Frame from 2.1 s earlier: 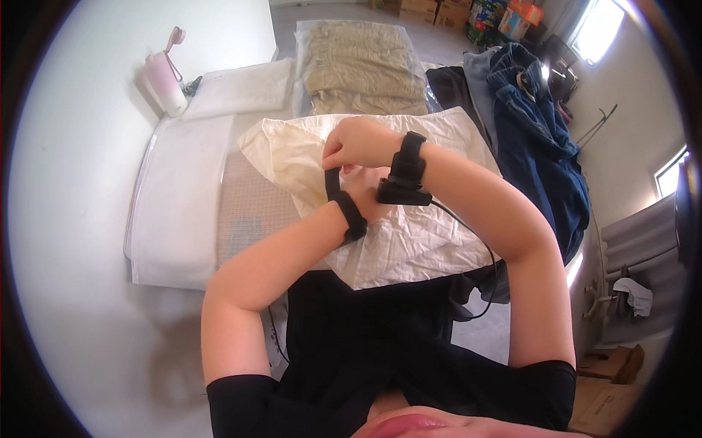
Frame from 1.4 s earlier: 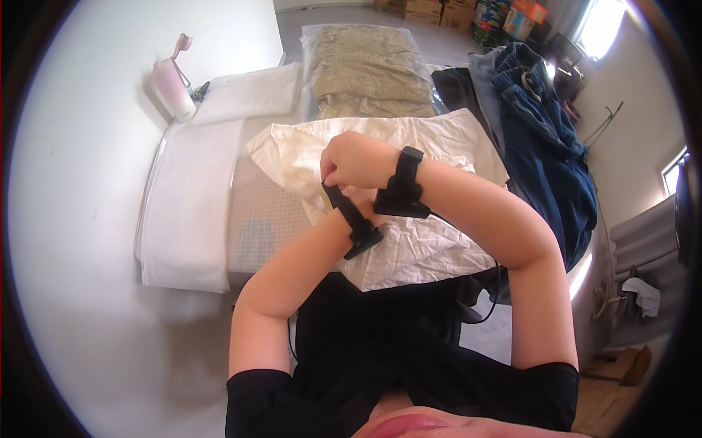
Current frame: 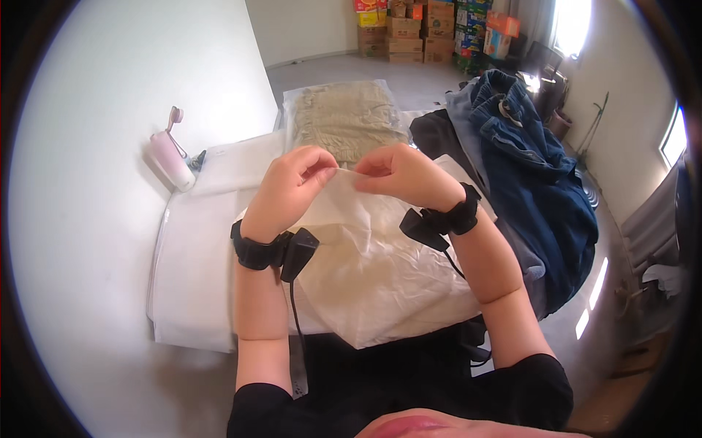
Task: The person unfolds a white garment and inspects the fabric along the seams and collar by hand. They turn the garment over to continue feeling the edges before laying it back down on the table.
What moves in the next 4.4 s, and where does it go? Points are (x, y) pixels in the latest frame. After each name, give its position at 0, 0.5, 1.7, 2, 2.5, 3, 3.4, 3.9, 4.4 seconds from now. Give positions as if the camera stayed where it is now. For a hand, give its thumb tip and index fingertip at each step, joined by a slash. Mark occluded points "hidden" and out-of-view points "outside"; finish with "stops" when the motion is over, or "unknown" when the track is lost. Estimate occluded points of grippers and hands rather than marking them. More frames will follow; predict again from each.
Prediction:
white garment: (371, 257) (358, 244) stops
left hand: (335, 166)/(333, 164) (318, 166)/(314, 163) (320, 167)/(315, 165) (325, 175)/(321, 172) (334, 174)/(329, 168) (328, 173)/(322, 172) (318, 175)/(313, 174) (330, 172)/(324, 171) (320, 172)/(314, 170)
right hand: (366, 183)/(362, 175) (360, 166)/(361, 166) (367, 158)/(373, 156) (377, 151)/(378, 150) (356, 174)/(357, 163) (363, 163)/(363, 164) (365, 161)/(367, 162) (355, 173)/(356, 169) (360, 165)/(364, 166)

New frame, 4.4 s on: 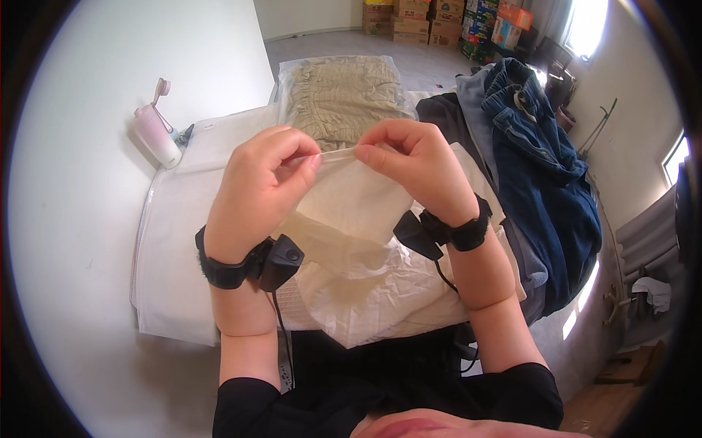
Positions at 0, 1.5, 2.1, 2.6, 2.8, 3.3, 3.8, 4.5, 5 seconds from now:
left hand: (317, 158)/(310, 155) (312, 157)/(308, 153) (325, 162)/(323, 157) (320, 159)/(315, 153) (331, 163)/(326, 156) (313, 158)/(309, 154) (309, 156)/(306, 150) (318, 156)/(314, 151) (327, 157)/(320, 153)
right hand: (365, 151)/(368, 152) (362, 148)/(360, 146) (348, 163)/(352, 158) (351, 157)/(356, 149) (349, 162)/(353, 156) (354, 158)/(358, 154) (348, 157)/(357, 151) (348, 157)/(354, 151) (346, 156)/(351, 148)

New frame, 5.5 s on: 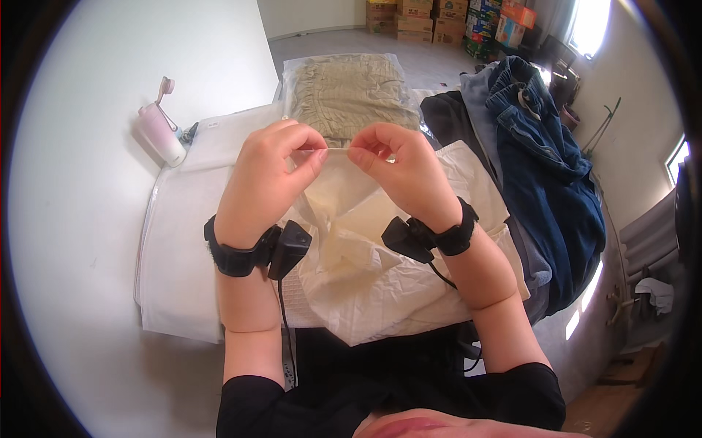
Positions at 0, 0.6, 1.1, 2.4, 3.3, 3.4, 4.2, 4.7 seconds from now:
left hand: (323, 151)/(316, 145) (330, 153)/(321, 148) (313, 146)/(307, 141) (328, 175)/(326, 171) (316, 172)/(314, 165) (316, 171)/(314, 165) (318, 171)/(320, 162) (316, 166)/(312, 156)
right hand: (357, 152)/(359, 146) (352, 153)/(354, 148) (357, 150)/(358, 145) (350, 162)/(347, 158) (348, 165)/(351, 158) (347, 165)/(350, 158) (344, 167)/(344, 160) (348, 157)/(351, 152)

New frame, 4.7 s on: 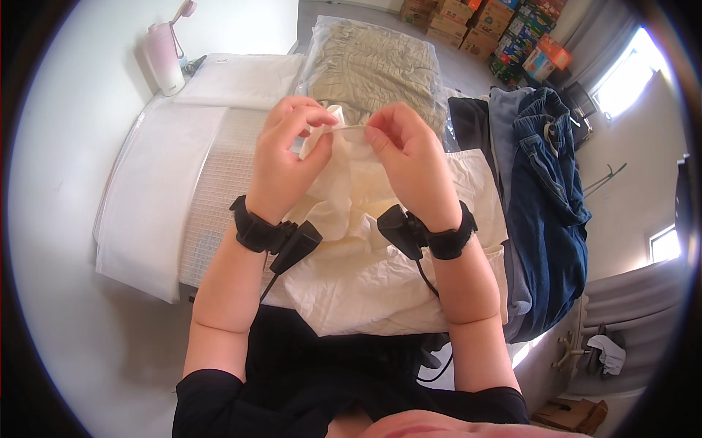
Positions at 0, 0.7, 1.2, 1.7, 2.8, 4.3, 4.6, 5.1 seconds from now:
left hand: (332, 128)/(331, 116) (331, 134)/(335, 128) (341, 137)/(346, 132) (331, 128)/(337, 132) (334, 137)/(340, 136) (332, 140)/(337, 137) stops
right hand: (372, 129)/(375, 124) (365, 128)/(365, 125) (367, 129)/(364, 130) (379, 117)/(376, 117) (363, 129)/(362, 123) (360, 129)/(362, 125) (356, 138)/(359, 132) (361, 133)/(364, 129)

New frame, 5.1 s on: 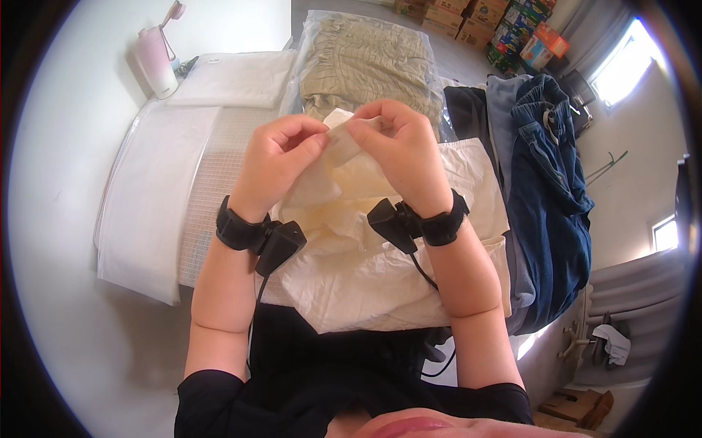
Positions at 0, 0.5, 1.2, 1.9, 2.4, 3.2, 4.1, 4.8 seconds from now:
left hand: (324, 136)/(331, 133) (326, 136)/(332, 132) (326, 138)/(330, 133) (328, 147)/(328, 143) (324, 148)/(325, 146) stops

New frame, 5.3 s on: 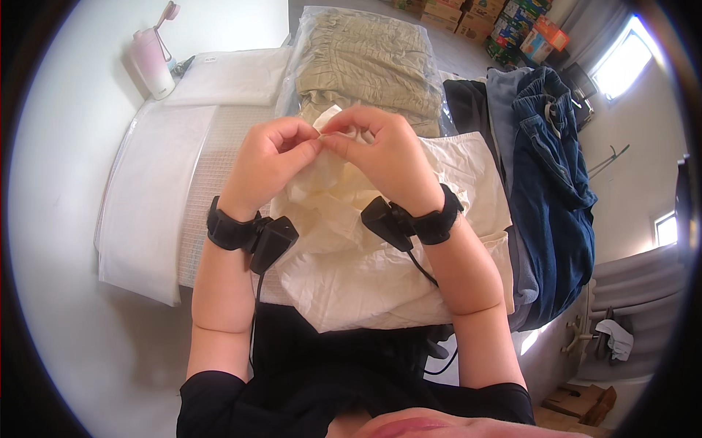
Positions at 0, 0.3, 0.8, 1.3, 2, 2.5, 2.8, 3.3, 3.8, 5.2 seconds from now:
white garment: (358, 233) (357, 234) (358, 232) (356, 235) (351, 236) (349, 235) (350, 236) (350, 234) (355, 225) (353, 187)
left hand: (319, 141)/(321, 144) (316, 143)/(316, 148) (314, 134)/(320, 139) (313, 144)/(317, 147) (308, 158)/(311, 157) (307, 160)/(309, 162) (308, 158)/(310, 160) (306, 163)/(304, 168) (301, 145)/(307, 145) (285, 135)/(293, 127)
right hand: (336, 137)/(338, 131) (338, 132)/(343, 128) (339, 129)/(340, 120) (335, 141)/(343, 134) (331, 143)/(332, 137) (331, 136)/(333, 131) (325, 150)/(331, 142) (328, 145)/(334, 138) (366, 115)/(371, 86) (344, 225)/(339, 217)

